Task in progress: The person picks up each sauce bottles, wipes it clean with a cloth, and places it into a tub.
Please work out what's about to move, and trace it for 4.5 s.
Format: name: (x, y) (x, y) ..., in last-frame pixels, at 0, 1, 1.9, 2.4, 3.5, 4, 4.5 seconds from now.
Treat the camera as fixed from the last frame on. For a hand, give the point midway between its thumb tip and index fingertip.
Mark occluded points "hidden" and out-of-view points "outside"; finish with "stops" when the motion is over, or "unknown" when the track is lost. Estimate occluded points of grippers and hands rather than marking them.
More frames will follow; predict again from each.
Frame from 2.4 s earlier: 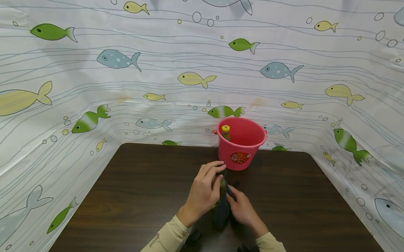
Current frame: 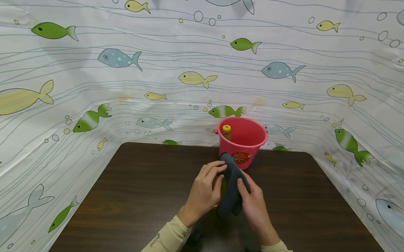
dark grey cloth: (232, 186) (228, 182) (227, 194) (226, 199) (226, 196) (233, 186) (234, 185)
right hand: (232, 173) (222, 176) (219, 192) (218, 197) (224, 180) (232, 172) (234, 171)

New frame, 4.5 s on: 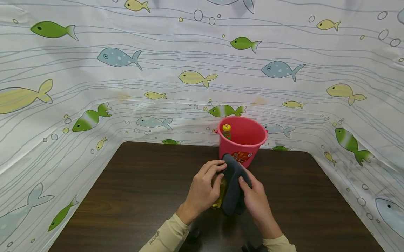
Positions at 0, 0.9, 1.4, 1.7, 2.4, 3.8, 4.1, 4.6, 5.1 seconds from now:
dark grey cloth: (234, 185) (225, 191) (225, 189) (226, 192) (223, 201) (224, 201) (229, 189) (228, 187) (225, 182)
right hand: (234, 171) (221, 170) (221, 173) (222, 178) (220, 189) (222, 185) (228, 178) (227, 177) (223, 174)

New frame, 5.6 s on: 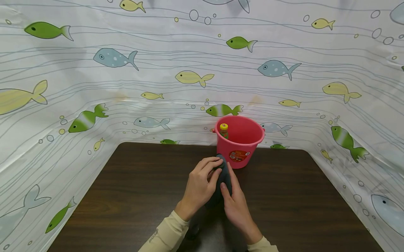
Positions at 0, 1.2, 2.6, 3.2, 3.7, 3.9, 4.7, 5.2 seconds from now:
dark grey cloth: (223, 179) (221, 195) (225, 186) (232, 179) (224, 183) (223, 183) (222, 184) (222, 191)
right hand: (219, 173) (220, 188) (224, 175) (232, 169) (222, 168) (220, 168) (219, 171) (219, 180)

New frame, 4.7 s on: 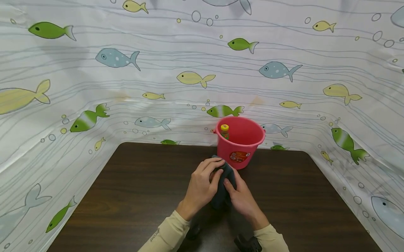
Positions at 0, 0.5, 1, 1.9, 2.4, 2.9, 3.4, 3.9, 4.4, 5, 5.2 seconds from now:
dark grey cloth: (223, 185) (223, 192) (222, 195) (223, 195) (231, 179) (234, 180) (234, 182) (234, 182) (229, 186) (223, 182) (223, 184)
right hand: (219, 171) (219, 181) (220, 187) (221, 186) (229, 175) (233, 175) (232, 176) (233, 175) (228, 177) (220, 172) (220, 172)

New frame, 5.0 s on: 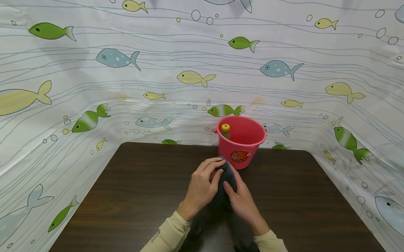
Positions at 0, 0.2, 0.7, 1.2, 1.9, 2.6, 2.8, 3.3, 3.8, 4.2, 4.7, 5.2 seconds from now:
dark grey cloth: (224, 182) (224, 184) (223, 192) (222, 197) (225, 195) (235, 180) (234, 184) (227, 190) (223, 183) (223, 183) (223, 192) (221, 198)
right hand: (221, 172) (221, 172) (221, 181) (219, 187) (222, 184) (233, 176) (234, 179) (226, 180) (219, 179) (220, 180) (217, 190) (221, 194)

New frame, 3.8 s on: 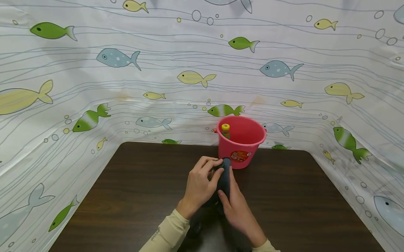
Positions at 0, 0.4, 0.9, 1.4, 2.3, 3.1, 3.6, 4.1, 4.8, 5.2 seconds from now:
dark grey cloth: (223, 182) (223, 183) (223, 191) (221, 197) (226, 185) (233, 188) (269, 192) (300, 196) (294, 205) (294, 206)
right hand: (219, 178) (220, 179) (217, 190) (221, 194) (225, 174) (234, 177) (272, 182) (305, 183) (279, 198) (275, 194)

